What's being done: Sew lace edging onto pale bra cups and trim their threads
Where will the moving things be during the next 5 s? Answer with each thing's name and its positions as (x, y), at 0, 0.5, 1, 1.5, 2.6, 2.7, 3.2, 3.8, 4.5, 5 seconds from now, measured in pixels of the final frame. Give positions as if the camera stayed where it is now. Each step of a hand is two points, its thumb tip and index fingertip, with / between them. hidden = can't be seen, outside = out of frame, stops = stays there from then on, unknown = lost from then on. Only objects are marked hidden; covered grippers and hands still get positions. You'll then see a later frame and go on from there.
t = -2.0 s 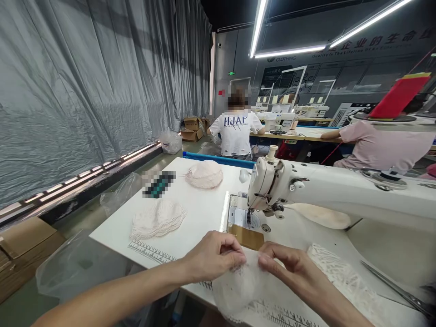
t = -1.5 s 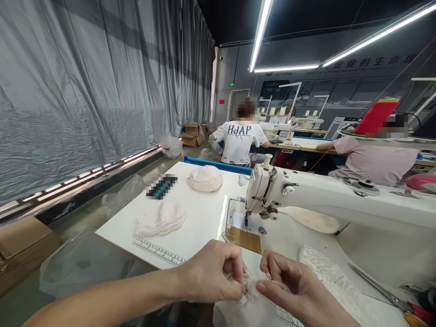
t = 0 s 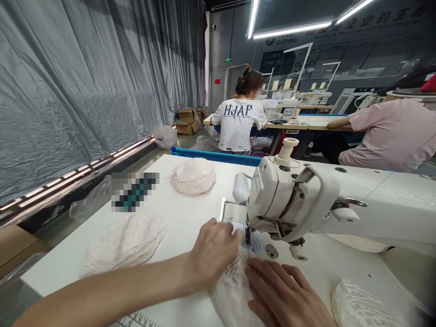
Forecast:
pale bra cup with lace edging: (235, 289) (249, 269) (251, 266) (253, 260) (252, 260) (253, 260) (253, 258) (249, 241) (245, 233) (245, 230)
left hand: (232, 248)/(238, 248) (240, 242)/(237, 251) (239, 253)/(245, 259) (245, 278)/(246, 271) (234, 273)/(227, 290) (233, 274)/(227, 293) (233, 275)/(231, 289) (240, 262)/(243, 261) (240, 254)/(242, 258) (241, 252)/(243, 254)
right hand: (254, 292)/(245, 271) (262, 268)/(252, 246) (258, 298)/(253, 265) (269, 280)/(258, 284) (272, 306)/(249, 300) (269, 307)/(248, 301) (264, 307)/(247, 305) (255, 287)/(255, 251) (256, 292)/(254, 257) (256, 288)/(255, 257)

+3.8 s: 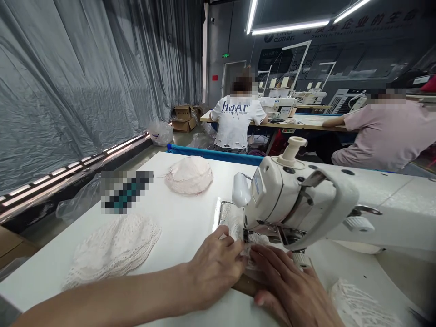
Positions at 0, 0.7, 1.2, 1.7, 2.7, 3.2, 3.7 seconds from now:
pale bra cup with lace edging: (247, 243) (243, 235) (243, 232) (242, 228) outside outside outside
left hand: (238, 265)/(241, 264) (238, 257)/(240, 262) (238, 255)/(240, 257) (235, 234)/(237, 235) (238, 303)/(261, 284) (226, 276)/(232, 260) (226, 278)/(232, 261)
right hand: (253, 293)/(253, 254) (254, 298)/(252, 260) (255, 294)/(253, 260) (259, 274)/(258, 247) outside outside outside

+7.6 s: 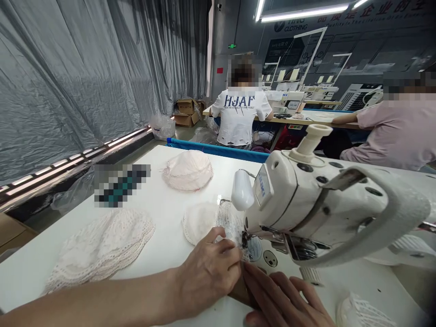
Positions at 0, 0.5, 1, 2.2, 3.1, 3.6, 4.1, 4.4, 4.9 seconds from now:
pale bra cup with lace edging: (213, 223) (212, 217) (210, 233) hidden hidden hidden hidden hidden hidden
left hand: (236, 259)/(235, 270) (238, 250)/(240, 247) (188, 253)/(185, 260) unknown

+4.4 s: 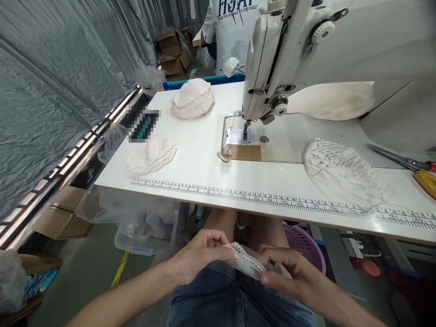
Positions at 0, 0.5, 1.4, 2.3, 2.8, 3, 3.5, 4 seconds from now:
pale bra cup with lace edging: (245, 261) (248, 267) (250, 266) (250, 255) (235, 247) (241, 247) (215, 177) (226, 159)
left hand: (241, 253)/(228, 254) (247, 263)/(243, 266) (252, 263)/(248, 262) (248, 246)/(245, 245) (233, 261)/(234, 267) (237, 250)/(246, 248) (237, 148)/(233, 152) (248, 143)/(245, 145)
right hand: (255, 273)/(264, 283) (248, 274)/(257, 281) (249, 258)/(255, 269) (264, 254)/(255, 256) (281, 271)/(251, 252) (271, 257)/(250, 251) (240, 150)/(255, 167) (268, 147)/(250, 146)

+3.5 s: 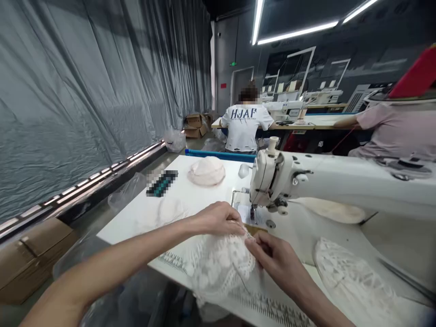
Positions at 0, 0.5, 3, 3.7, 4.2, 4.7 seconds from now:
pale bra cup with lace edging: (221, 263) (233, 239) hidden (229, 210) (229, 208) (232, 210)
white patterned lace cup piece: (351, 277) (351, 277) (351, 277) (328, 256) (304, 233) (295, 233)
left hand: (246, 236)/(241, 237) (254, 226)/(251, 227) unknown
right hand: (249, 239)/(263, 263) (274, 239)/(257, 231) unknown

